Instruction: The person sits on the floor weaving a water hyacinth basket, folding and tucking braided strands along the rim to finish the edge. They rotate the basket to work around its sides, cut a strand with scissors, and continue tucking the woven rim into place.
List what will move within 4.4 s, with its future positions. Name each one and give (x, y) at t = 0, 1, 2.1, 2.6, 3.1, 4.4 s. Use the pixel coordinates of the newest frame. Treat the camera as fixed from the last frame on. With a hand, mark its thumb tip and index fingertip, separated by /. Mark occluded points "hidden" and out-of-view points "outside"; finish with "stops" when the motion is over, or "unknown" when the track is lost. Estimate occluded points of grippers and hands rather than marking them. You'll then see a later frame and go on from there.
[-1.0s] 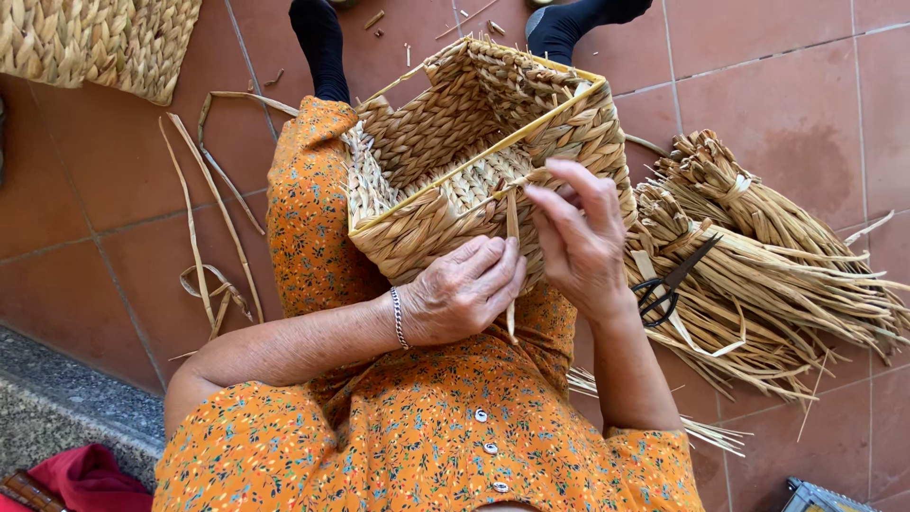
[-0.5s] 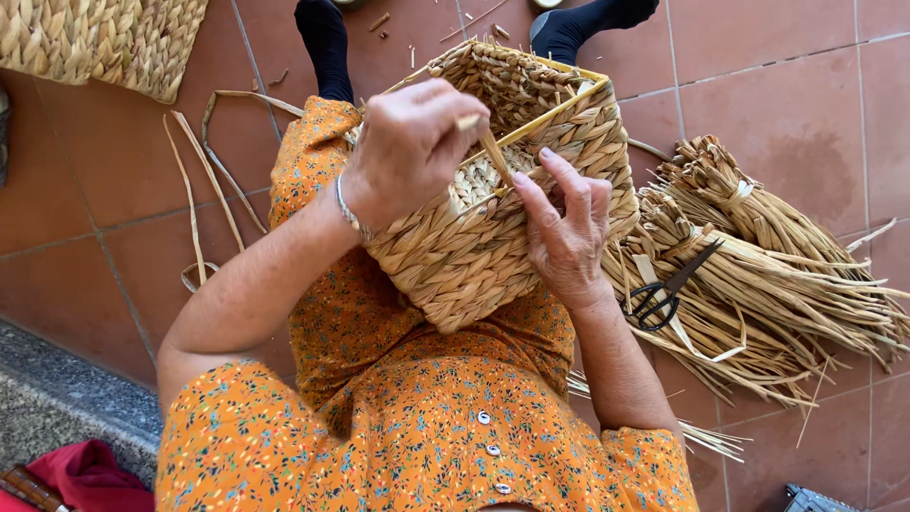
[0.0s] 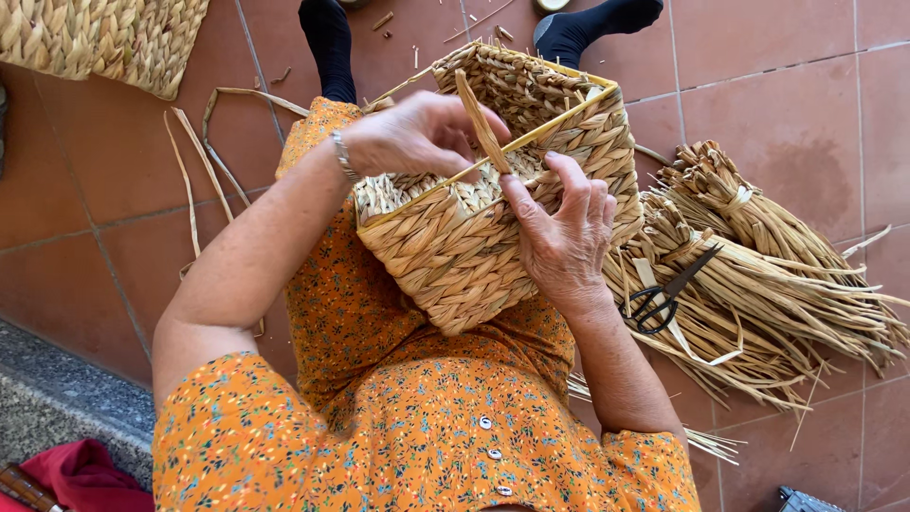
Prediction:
dried hyacinth weaving strand: (483, 125) (486, 130) (498, 174) (504, 172) (543, 260) (466, 175)
left hand: (475, 176)/(505, 138) (452, 124)/(478, 97) (505, 192)/(517, 188) (504, 174)/(515, 169) (492, 188)/(515, 194) (452, 191)/(507, 153)
right hand: (529, 204)/(506, 174) (537, 220)/(521, 197) (520, 215)/(532, 201) (530, 213)/(535, 211) (576, 323)/(582, 322) (502, 223)/(491, 191)

